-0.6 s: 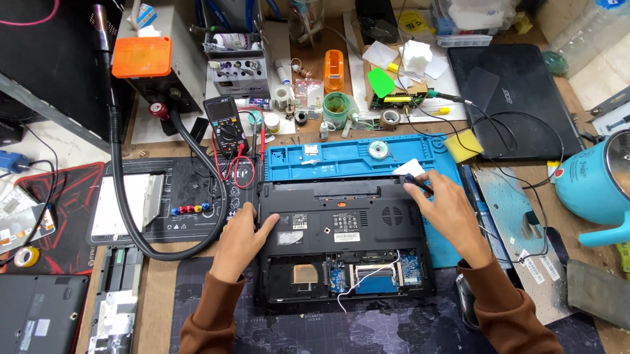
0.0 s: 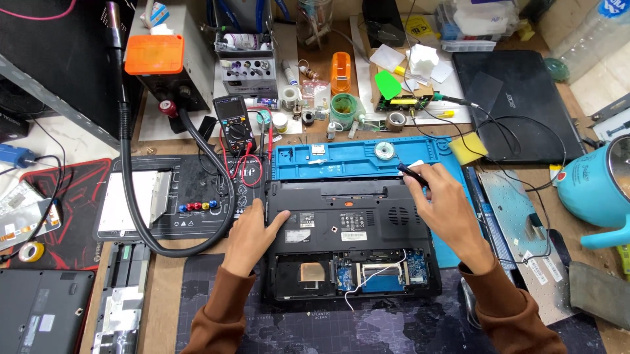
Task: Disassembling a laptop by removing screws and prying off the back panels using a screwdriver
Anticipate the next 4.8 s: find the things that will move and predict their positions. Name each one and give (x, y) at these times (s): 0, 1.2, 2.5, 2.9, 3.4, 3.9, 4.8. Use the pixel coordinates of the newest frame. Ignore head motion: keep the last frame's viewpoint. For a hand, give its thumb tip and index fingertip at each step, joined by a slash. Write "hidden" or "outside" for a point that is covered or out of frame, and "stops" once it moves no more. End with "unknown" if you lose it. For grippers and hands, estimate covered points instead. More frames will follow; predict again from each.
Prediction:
dark screwdriver with blue cap: (413, 175) (339, 176) (193, 57) (202, 65) hidden hidden hidden
left hand: (287, 212)/(264, 218) (281, 214)/(264, 215) (267, 155)/(265, 171) (266, 155)/(265, 171) (267, 155)/(267, 170) (273, 159)/(274, 168) (329, 184)/(325, 181)
right hand: (409, 176)/(407, 173) (335, 181)/(331, 171) (192, 60)/(187, 55) (203, 68)/(196, 64) (210, 74)/(207, 69) (230, 133)/(229, 114) (356, 297)/(336, 299)

